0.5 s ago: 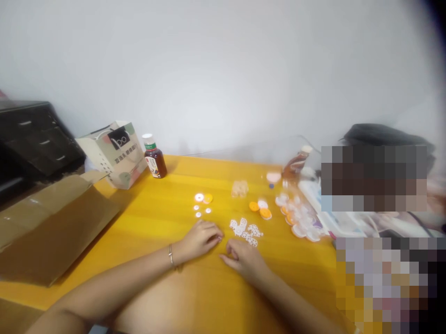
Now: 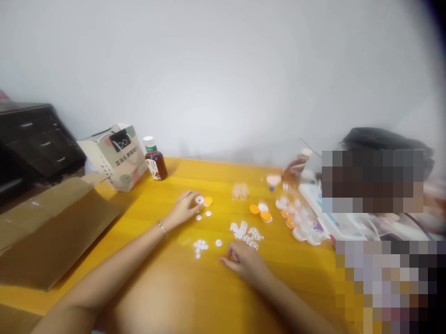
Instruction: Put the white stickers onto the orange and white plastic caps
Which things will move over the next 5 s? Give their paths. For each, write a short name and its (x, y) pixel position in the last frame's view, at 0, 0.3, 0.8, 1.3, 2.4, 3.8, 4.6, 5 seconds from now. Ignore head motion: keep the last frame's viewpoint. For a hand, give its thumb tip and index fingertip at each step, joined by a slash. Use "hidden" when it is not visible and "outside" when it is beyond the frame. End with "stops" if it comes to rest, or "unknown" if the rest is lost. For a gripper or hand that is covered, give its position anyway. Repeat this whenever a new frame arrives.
large white plastic cap: (199, 199) (200, 200) (221, 239) (218, 241) (218, 243) (219, 240) (221, 244) (221, 244)
left hand: (202, 205)/(203, 198) (203, 202)/(202, 198) (222, 248)/(226, 239) (209, 231)/(213, 226) (187, 236)/(189, 239) (225, 242)/(227, 240) (219, 242)/(221, 242) (220, 243)/(222, 243)
right hand: (224, 257)/(231, 259) (224, 258)/(231, 259) (226, 257)/(230, 258) (226, 258)/(230, 257) (226, 252)/(222, 248) (228, 239)/(228, 243) (224, 250)/(220, 237) (224, 249)/(220, 239)

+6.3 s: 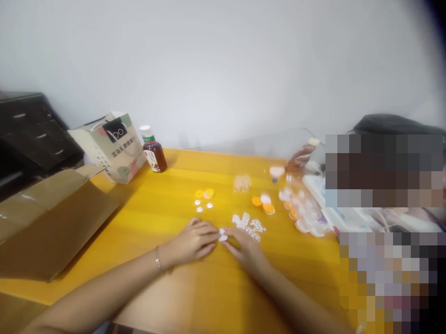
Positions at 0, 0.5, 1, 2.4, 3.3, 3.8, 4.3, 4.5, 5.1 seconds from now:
left hand: (214, 244)/(225, 237) (216, 245)/(225, 237) (199, 221)/(209, 221) (210, 235)/(209, 237) (223, 232)/(219, 233) (217, 235)/(222, 235) (209, 242)/(211, 239) stops

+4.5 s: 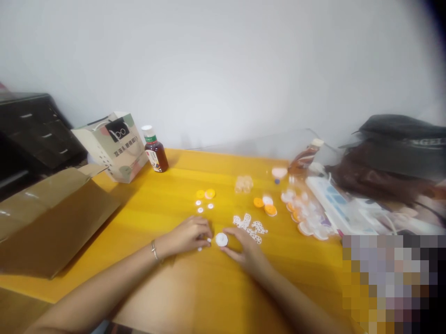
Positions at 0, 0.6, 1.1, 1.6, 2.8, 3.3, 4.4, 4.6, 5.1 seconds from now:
large white plastic cap: (222, 239) (221, 239) (223, 239) (223, 240) (224, 240) (232, 236) stops
orange plastic cap: (258, 201) (258, 201) (258, 201) (258, 201) (258, 201) (258, 201) (217, 220) (219, 221) (222, 226)
left hand: (211, 242)/(211, 239) (209, 241)/(212, 241) (218, 246)/(218, 243) (216, 246)/(220, 242) (223, 237)/(225, 239) (242, 223)/(242, 218) (215, 219)/(222, 213) (216, 223)/(223, 214) (221, 228)/(226, 219)
right hand: (225, 245)/(223, 231) (226, 246)/(222, 232) (227, 246)/(224, 231) (227, 246)/(224, 229) (225, 247)/(229, 226) (231, 241)/(234, 229) (228, 243)/(229, 230) stops

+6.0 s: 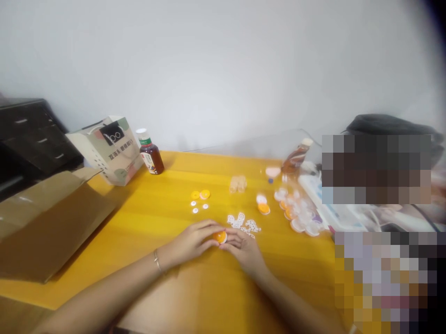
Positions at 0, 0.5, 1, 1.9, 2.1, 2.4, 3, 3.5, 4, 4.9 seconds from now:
orange plastic cap: (221, 238) (219, 238) (218, 239) (217, 244) (216, 247) stops
white patterned sticker: hidden hidden hidden hidden hidden hidden hidden hidden (235, 220) (225, 237)
left hand: (219, 242)/(229, 230) (219, 243)/(227, 232) (218, 244)/(226, 236) (215, 251)/(223, 242) (214, 252)/(221, 242) (213, 253)/(223, 243) (217, 244)/(220, 232) (222, 231)/(229, 225) (224, 228)/(227, 227) (215, 243)/(223, 239)
right hand: (220, 245)/(221, 232) (220, 245)/(218, 234) (221, 246)/(215, 235) (220, 246)/(226, 237) (223, 241)/(228, 235) (246, 221)/(246, 219) (244, 225)/(247, 222) (232, 226)/(231, 220) (236, 224)/(237, 217) (224, 243)/(224, 240)

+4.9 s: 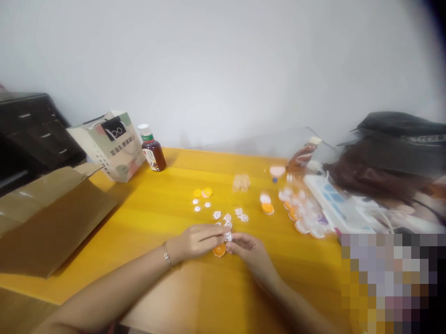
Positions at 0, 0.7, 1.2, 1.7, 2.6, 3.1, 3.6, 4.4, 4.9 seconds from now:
white patterned sticker: (228, 238) (228, 236) (228, 235) (227, 236) (227, 231) (233, 226) (232, 226) (232, 227) (230, 229)
left hand: (218, 243)/(226, 240) (221, 242)/(225, 243) (222, 241)/(231, 236) (225, 240)/(233, 230) (218, 227)/(225, 221) (218, 227)/(224, 227) (223, 238)/(229, 232) (219, 225)/(221, 215) (221, 232)/(223, 224)
right hand: (227, 244)/(226, 240) (228, 242)/(228, 242) (232, 238)/(229, 242) (231, 238)/(228, 242) (233, 236)/(232, 232) (234, 233)/(237, 227) (237, 232)/(239, 230) (236, 233)/(239, 232) (234, 235)/(236, 234)

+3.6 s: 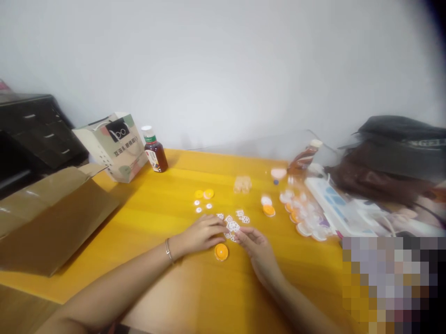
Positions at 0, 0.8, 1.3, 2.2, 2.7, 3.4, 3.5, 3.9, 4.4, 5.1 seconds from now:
orange plastic cap: (221, 251) (221, 251) (221, 251) (221, 251) (222, 255) (225, 252) (225, 253) (226, 254) (231, 249) (234, 250)
white patterned sticker: (234, 227) (234, 228) (232, 230) (229, 235) (223, 234) (224, 246) (225, 246) (226, 242) stops
white patterned sticker: hidden (221, 223) (223, 228) (226, 234) hidden hidden hidden hidden hidden hidden
left hand: (225, 239)/(231, 233) (221, 226)/(223, 216) (223, 233)/(225, 225) (228, 240)/(232, 234) (224, 237)/(226, 231) (225, 248)/(229, 252) (225, 249)/(227, 256) (226, 249)/(229, 255) (230, 242)/(234, 229) (241, 194)/(242, 190)
right hand: (238, 233)/(240, 231) (238, 234)/(240, 233) (236, 236)/(237, 235) (233, 237)/(234, 240) (223, 259)/(228, 239) (225, 254)/(226, 249) (225, 254)/(226, 250) (224, 255)/(228, 252) (224, 250)/(225, 241) (225, 252)/(226, 240)

